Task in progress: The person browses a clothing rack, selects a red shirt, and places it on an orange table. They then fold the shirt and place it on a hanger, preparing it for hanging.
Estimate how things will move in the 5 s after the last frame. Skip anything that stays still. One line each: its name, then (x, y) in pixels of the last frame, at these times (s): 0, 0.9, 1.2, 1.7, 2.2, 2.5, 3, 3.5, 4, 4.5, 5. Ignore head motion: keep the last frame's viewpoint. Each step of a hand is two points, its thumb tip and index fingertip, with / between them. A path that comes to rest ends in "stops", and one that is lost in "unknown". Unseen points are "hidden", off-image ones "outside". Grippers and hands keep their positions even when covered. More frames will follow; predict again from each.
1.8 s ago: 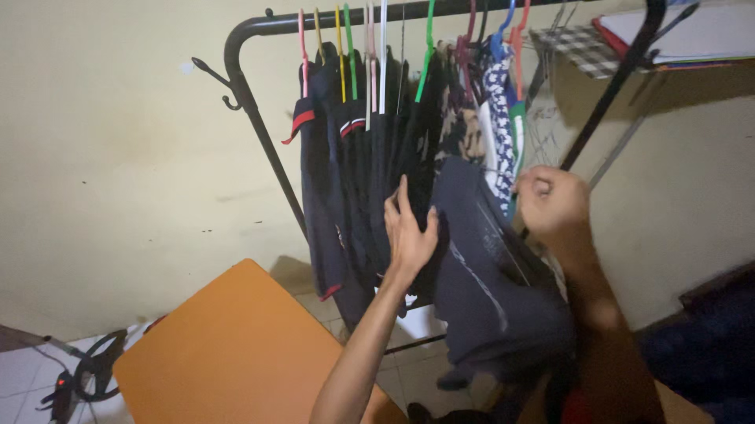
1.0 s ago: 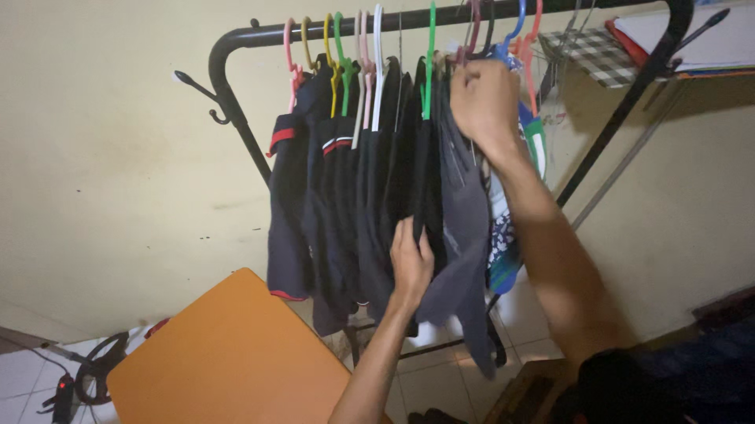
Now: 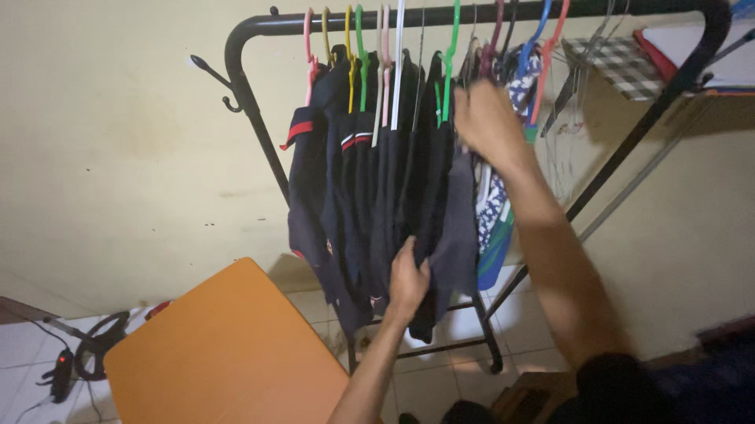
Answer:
dark gray shirt on wire hanger: (457, 218) (443, 204) (431, 202) (458, 202) (476, 186) stops
black and tan patterned shirt on maroon hanger: hidden (487, 173) (497, 187) (479, 193) (482, 151) (505, 156) (539, 149) (539, 149) (539, 149) (539, 149) (523, 130)
white shirt on black hanger: (484, 188) (533, 171) (546, 159) (546, 159) (479, 185) (482, 181) (468, 167) (539, 128) (539, 128) (539, 128) (524, 125)
navy floral shirt on blue hanger: (493, 200) (493, 200) (493, 200) (493, 200) (535, 181) (526, 180) (501, 190) (522, 184) (524, 153) (554, 177) (568, 74)
white, green and blue shirt on coral hanger: (500, 230) (500, 230) (500, 230) (500, 230) (500, 230) (500, 230) (506, 180) (538, 198) (564, 210) (599, 254) (681, 354)
black shirt on green hanger: (434, 200) (425, 197) (416, 188) (430, 187) stops
left hand: (426, 256)/(411, 233) (423, 260)/(412, 241) (404, 256)/(393, 243) (452, 284)/(439, 254) (491, 244)/(459, 209) (478, 232)/(474, 225) (434, 229)/(435, 231) (529, 159)/(493, 112) (527, 138)/(519, 117) (570, 130)/(547, 112) (491, 164)/(505, 137)
right hand: (457, 89)/(467, 109) (503, 209)/(510, 205) (535, 211)/(528, 205) (463, 287)/(468, 273) (515, 260)/(522, 256) (493, 263)/(492, 253) (509, 144)/(533, 113) (544, 122)/(558, 121) (607, 144)/(622, 136) (659, 186)/(675, 183) (753, 348)/outside

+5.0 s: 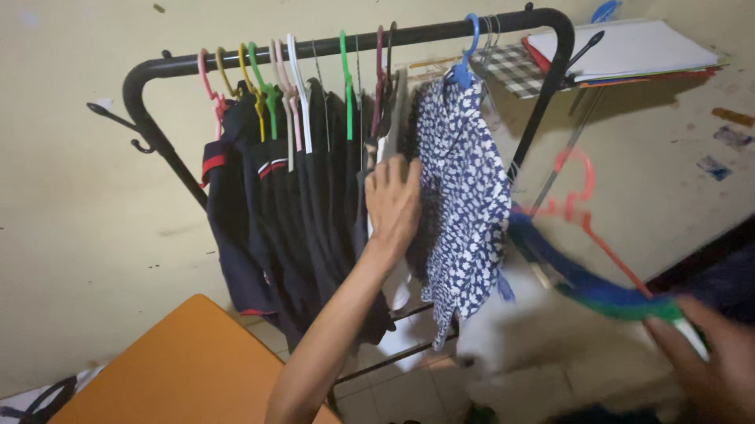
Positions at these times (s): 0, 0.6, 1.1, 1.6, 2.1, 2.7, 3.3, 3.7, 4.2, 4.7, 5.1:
black and tan patterned shirt on maroon hanger: (372, 159) (361, 170) (356, 177) (345, 195) stops
white shirt on black hanger: (387, 153) (387, 161) (381, 175) (366, 193) (366, 194) (374, 179) (360, 184) (375, 188) (364, 191) stops
navy floral shirt on blue hanger: (462, 194) (462, 194) (462, 194) (462, 194) (462, 194) (462, 194) (462, 194) (462, 194) (462, 194) (459, 156) (469, 179)
white, green and blue shirt on coral hanger: (596, 330) outside (496, 393) outside (375, 249) (396, 210) (404, 209) (417, 203) (413, 205) (417, 197) (441, 196)
left hand: (410, 183)/(416, 158) (409, 199)/(388, 164) (413, 208)/(413, 195) (388, 196)/(392, 177) (382, 210)/(395, 197) (412, 239)/(399, 213) (403, 223)/(396, 194) (411, 232)/(413, 219) (412, 236)/(404, 213) (426, 236)/(411, 211) (438, 263)/(438, 243)
right hand: (645, 313)/(653, 299) (639, 370)/(645, 354) (602, 345)/(617, 325) (447, 218)/(460, 214) (417, 131)/(433, 130) (411, 142)/(423, 138) (441, 127)/(449, 126) (433, 123)/(438, 125) (448, 168)/(433, 162) (471, 203)/(475, 179) (482, 221)/(489, 220)

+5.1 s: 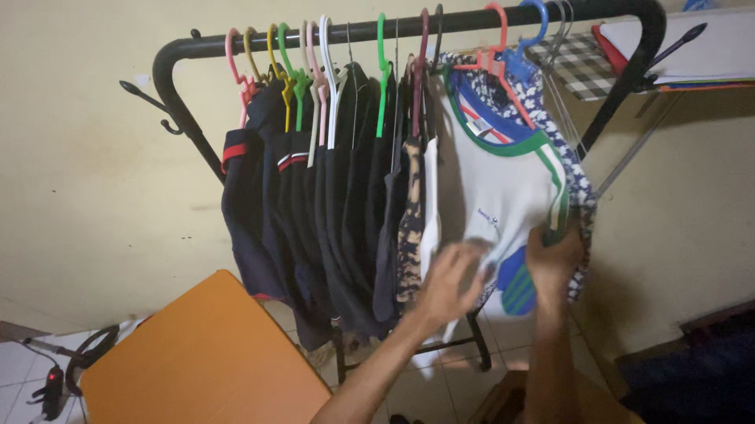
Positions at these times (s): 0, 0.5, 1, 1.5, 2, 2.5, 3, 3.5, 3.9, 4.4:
dark gray shirt on wire hanger: (388, 236) (388, 236) (396, 238) (404, 234) (407, 225) (411, 205) (412, 225) (422, 237) (430, 240) (415, 249)
black and tan patterned shirt on maroon hanger: (410, 212) (426, 199) (433, 202) stops
white shirt on black hanger: (431, 206) (447, 209) stops
navy floral shirt on blue hanger: (572, 177) (572, 177) (572, 177) (572, 177) (521, 173) (515, 176) (527, 195) stops
white, green and blue shirt on coral hanger: (505, 200) (498, 200) (487, 211) (474, 222) stops
black shirt on green hanger: (373, 218) (373, 218) (373, 218) (373, 218) (373, 218) (373, 218) (373, 218) (373, 218) (389, 227) (389, 231)
left hand: (486, 269)/(489, 249) (453, 263)/(423, 235) (440, 298)/(434, 295) (416, 237)/(410, 232) (414, 243)/(406, 240) (425, 219)/(417, 218) (424, 271)/(412, 254) (423, 301)/(407, 276) (411, 266)/(383, 245) (391, 301)/(389, 289)
right hand: (537, 226)/(545, 226) (489, 250)/(495, 239) (470, 297)/(472, 292) (529, 271)/(543, 265) (524, 188)/(539, 167) (527, 191)/(530, 168) (469, 243)/(471, 230) (444, 263)/(450, 251) (457, 274)/(465, 262) (422, 318)/(426, 306)

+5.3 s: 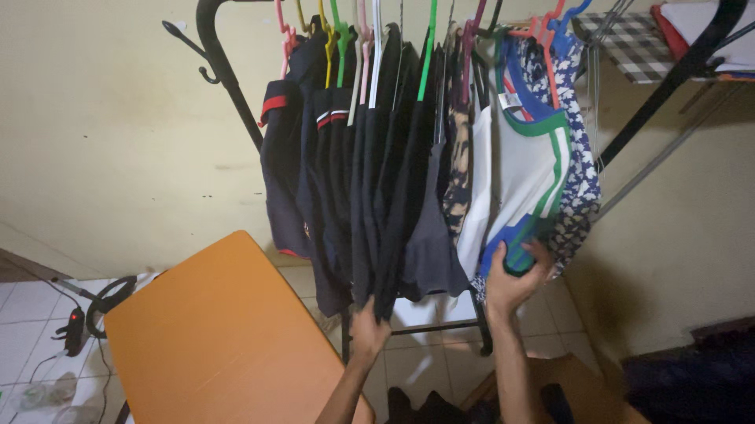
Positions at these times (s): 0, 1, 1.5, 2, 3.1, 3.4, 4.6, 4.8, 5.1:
white shirt on black hanger: (479, 188) (479, 188) (494, 114) (486, 121) (473, 251) stops
navy floral shirt on blue hanger: (578, 171) (578, 171) (550, 127) (542, 147) (566, 115) (536, 246) stops
white, green and blue shirt on coral hanger: (527, 177) (548, 152) (520, 152) (510, 158) (516, 175) (496, 260) stops
black shirt on green hanger: (405, 200) (423, 174) (423, 174) (423, 174) (423, 174) (423, 174) hidden hidden hidden
left hand: (381, 318)/(377, 292) (532, 243)/(530, 214) (505, 169)/(500, 131) (516, 161)/(500, 152) (343, 163)/(292, 139) (327, 163)/(306, 144) outside/(347, 396) outside/(347, 400) outside/(392, 409)
right hand: (500, 245)/(533, 241) (552, 226)/(578, 205) (547, 136)/(564, 110) (545, 141)/(556, 114) (528, 163)/(546, 142) (454, 191)/(464, 170) outside outside outside

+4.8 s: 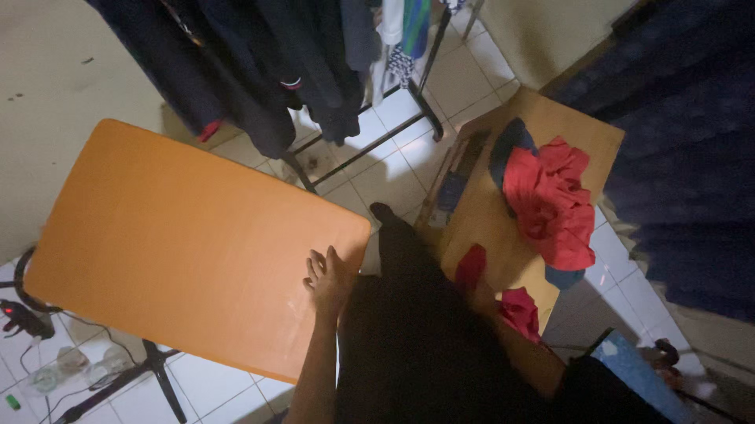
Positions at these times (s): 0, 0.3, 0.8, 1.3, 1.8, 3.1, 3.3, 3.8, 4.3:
crimson red shirt: (498, 302) (486, 276) (405, 171) (252, 208) (189, 226) (113, 251) (155, 285) (190, 303) (183, 333)
left hand: (352, 273)/(330, 251) (395, 267)/(371, 236) (400, 218)/(394, 195) (215, 219)/(191, 198) (65, 291)/(79, 267) outside/(5, 300) (70, 315)/(57, 313) (70, 292)/(65, 282) outside
right hand: (449, 289)/(467, 283) (468, 233)/(498, 216) (425, 119)/(430, 96) (308, 188)/(305, 184) (240, 121)/(239, 121) (204, 172)/(167, 156) (145, 231)/(120, 227) (191, 262)/(146, 216) (254, 187)/(252, 188)

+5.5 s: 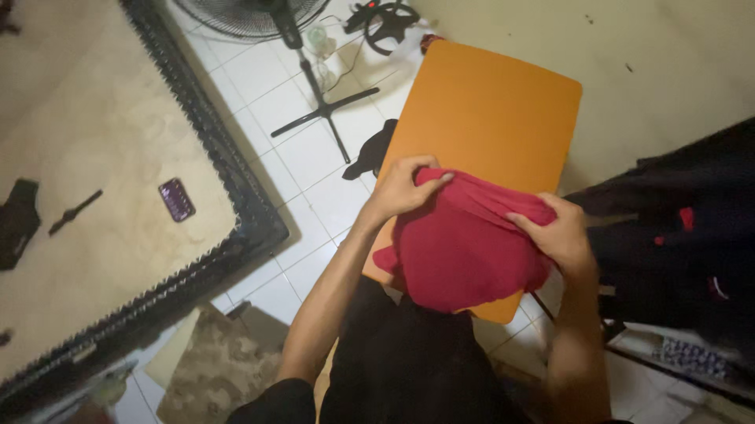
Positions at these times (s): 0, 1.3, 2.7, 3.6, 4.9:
crimson red shirt: (466, 245) (446, 269) (461, 272) (487, 267) (434, 279)
left hand: (447, 180)/(437, 182) (408, 256)/(413, 246) (462, 263)/(483, 217) (420, 187)/(435, 179) (402, 218)/(395, 190)
right hand: (517, 216)/(529, 204) (497, 258)/(499, 257) (515, 263)/(517, 257) (626, 276)/(618, 264) (514, 256)/(518, 255)

